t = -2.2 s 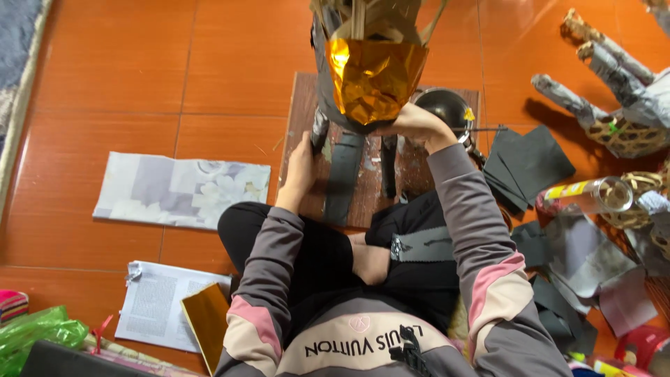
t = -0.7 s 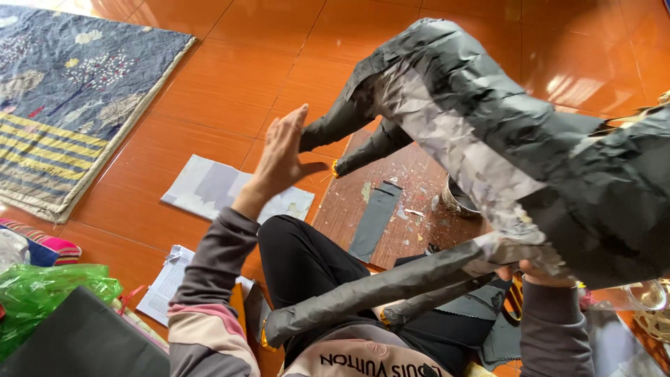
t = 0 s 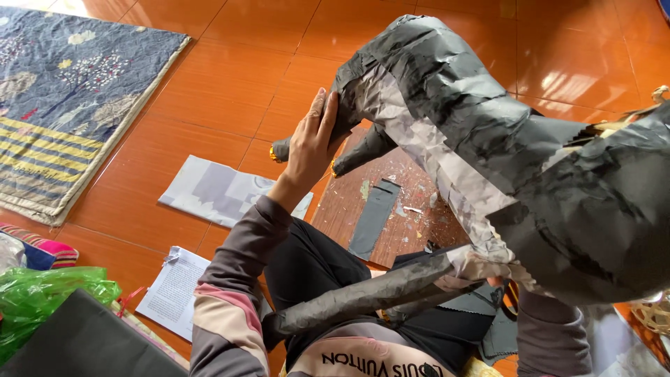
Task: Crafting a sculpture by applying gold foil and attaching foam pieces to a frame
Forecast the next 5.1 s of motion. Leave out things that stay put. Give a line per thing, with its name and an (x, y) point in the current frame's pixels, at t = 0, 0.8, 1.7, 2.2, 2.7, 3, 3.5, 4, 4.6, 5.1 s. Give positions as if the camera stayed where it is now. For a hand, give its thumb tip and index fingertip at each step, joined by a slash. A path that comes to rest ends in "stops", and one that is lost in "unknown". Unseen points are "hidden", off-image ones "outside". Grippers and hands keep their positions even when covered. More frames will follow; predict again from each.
paper-covered bamboo horse sculpture: (492, 147) (407, 117) (417, 128) (422, 129) (420, 130) (419, 132) (412, 146) (424, 110) stops
dark gray paper strip: (471, 302) (471, 302) (471, 302) (471, 302) (471, 302) (471, 302) (471, 302) (467, 281) (453, 246) (454, 167)
left hand: (352, 128)/(336, 95) (361, 193)/(354, 163) (364, 190)/(355, 171) (367, 195)/(359, 184) (367, 193)/(359, 184) (367, 191)/(361, 179) (359, 201)/(349, 176) (427, 287)/(409, 292) (413, 234)/(408, 232) (380, 181)/(369, 189)
right hand: (478, 184)/(468, 201) (407, 173)/(409, 174) (447, 200)/(448, 176) (419, 193)/(429, 172) (420, 194)/(427, 179) (420, 194)/(427, 178) (454, 234)/(456, 220) (460, 307)/(452, 318) (429, 261)/(405, 254) (433, 164)/(399, 153)

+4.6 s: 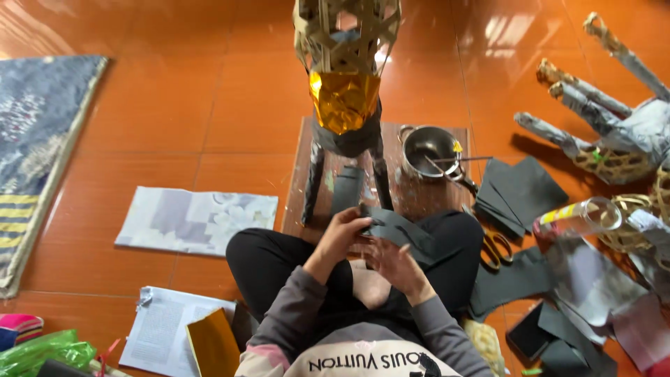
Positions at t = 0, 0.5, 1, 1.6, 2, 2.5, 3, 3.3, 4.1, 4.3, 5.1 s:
paper-covered bamboo horse sculpture: (345, 105) (345, 105) (345, 105) (345, 105) (345, 105) (329, 99) (327, 103) (331, 107) (335, 100) (333, 99) (334, 94)
dark gray paper strip: (400, 232) (341, 159) (380, 104) (375, 77) (381, 77) (377, 66) (383, 68) hidden hidden hidden (369, 27)
left hand: (372, 220)/(368, 219) (317, 182)/(309, 191) (291, 96)/(309, 76) (289, 56)/(307, 44) (283, 61)/(298, 61) (279, 46)/(298, 43) (271, 27)/(303, 29) (306, 5)/outside (336, 19)/outside (332, 18)/outside outside
right hand: (392, 244)/(369, 242) (364, 154)/(326, 151) (389, 104)/(362, 88) (397, 68)/(373, 55) (398, 69)/(381, 53) (388, 63)/(374, 44) (341, 72)/(330, 65) (343, 71)/(333, 70) (359, 18)/outside (350, 18)/outside (356, 29)/outside

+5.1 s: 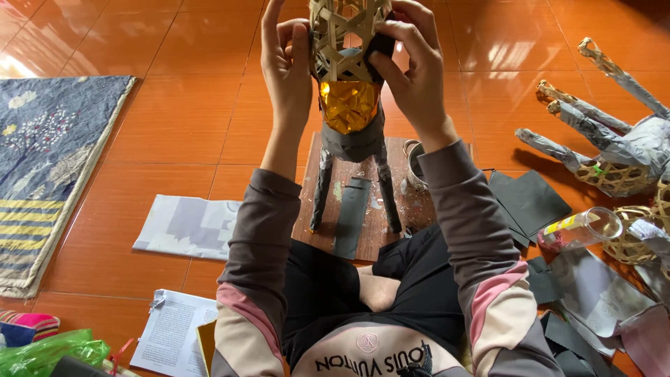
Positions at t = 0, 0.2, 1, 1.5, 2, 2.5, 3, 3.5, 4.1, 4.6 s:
paper-covered bamboo horse sculpture: (351, 105) (352, 103) (355, 103) (361, 107) (362, 110) (361, 110) (356, 120) stops
dark gray paper strip: (381, 50) (385, 51) (381, 64) (383, 61) (386, 58) stops
dark gray paper strip: (352, 218) (352, 218) (352, 218) (352, 218) (352, 218) (352, 218) (352, 218) (353, 240) (359, 218) (353, 212)
wooden glue stick: (444, 181) (444, 181) (444, 181) (444, 181) (444, 181) (444, 181) (444, 181) (444, 181) (439, 168) (428, 194)
left hand: (299, 27)/outside (303, 17)/outside (340, 83)/(350, 72) (348, 89)/(357, 78) (348, 88)/(349, 72) (329, 101)/(325, 73) (337, 234)/(332, 232) (349, 239)/(336, 236) (349, 233)/(336, 229) (350, 229)/(341, 226)
right hand: (371, 51)/(376, 27) (377, 51)/(378, 28) (388, 49)/(376, 7) (384, 50)/(324, 20) unknown

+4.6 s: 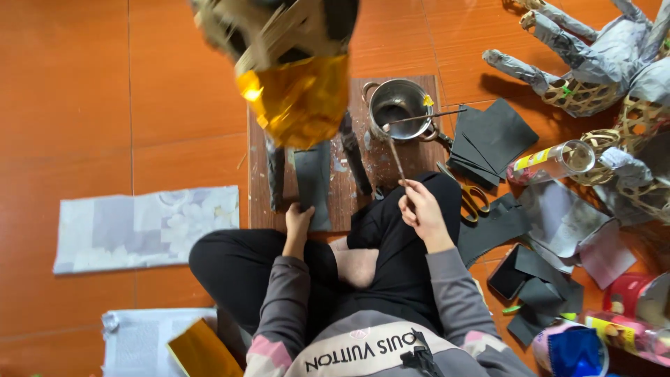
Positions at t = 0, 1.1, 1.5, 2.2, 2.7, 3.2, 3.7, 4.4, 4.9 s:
dark gray paper strip: (313, 188) (307, 187) (306, 186) (312, 193) (311, 199) (316, 202) (320, 231) (256, 177) (193, 113)
wooden glue stick: (397, 159) (321, 217) (323, 241) (309, 172) (325, 178) (399, 154) (405, 181) stops
left hand: (313, 206)/(302, 203) (311, 211)/(311, 214) (307, 205)/(312, 209) (317, 209)/(318, 211) (314, 211)/(315, 209) (314, 213)/(311, 204) (316, 220)/(308, 199) (287, 194)/(287, 183) (260, 118)/(180, 76)
right hand: (406, 189)/(400, 181) (341, 237)/(330, 228) (346, 264)/(341, 258) (325, 194)/(316, 184) (343, 204)/(335, 187) (408, 194)/(408, 180) (342, 192)/(332, 220) (322, 134)/(278, 124) (327, 84)/(280, 54)

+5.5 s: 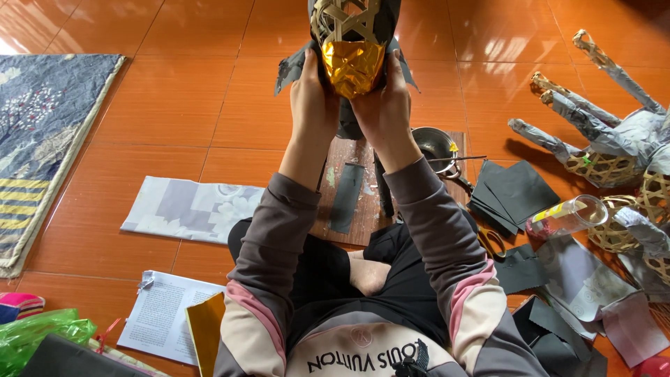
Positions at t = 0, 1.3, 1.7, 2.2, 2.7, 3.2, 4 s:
dark gray paper strip: (309, 65) (308, 45) (309, 44) (305, 41) (313, 33) (329, 27) (328, 27)
left hand: (312, 50)/(330, 55) (364, 45)/(355, 31) (368, 49)/(361, 32) (367, 51)/(348, 68) (369, 47)/(368, 42) (360, 49)/(313, 3) (334, 40)/(338, 24)
right hand: (393, 53)/(370, 37) (366, 74)/(380, 58) (385, 51)/(381, 34) (379, 59)/(412, 10) (374, 41)/outside (358, 1)/outside (360, 2)/outside

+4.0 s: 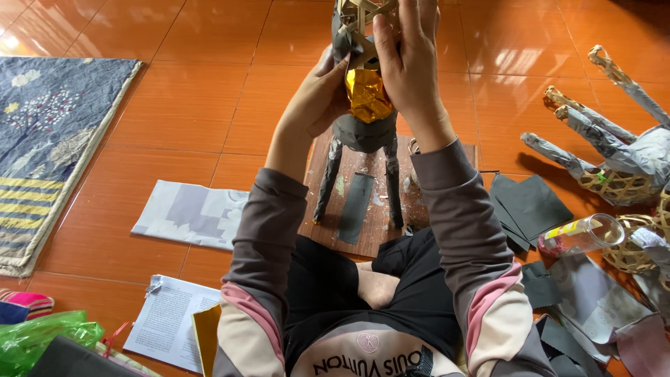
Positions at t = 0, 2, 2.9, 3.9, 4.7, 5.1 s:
paper-covered bamboo horse sculpture: (366, 96) (359, 93) (359, 74) (326, 127) (319, 137) (319, 137)
dark gray paper strip: (347, 42) (389, 65) hidden hidden hidden hidden
dark gray paper strip: (356, 208) (356, 208) (356, 208) (356, 208) (359, 195) (372, 193)
left hand: (352, 55)/(356, 38) (286, 86)/(294, 74) (289, 188)/(288, 191) (345, 221)/(328, 205) (337, 241)/(339, 237) (340, 241)/(341, 234)
right hand: (380, 18)/outside (448, 68)/(438, 68) (321, 121)/(323, 135) (372, 114)/(363, 92) (358, 228)/(360, 224) (386, 220)/(384, 214)

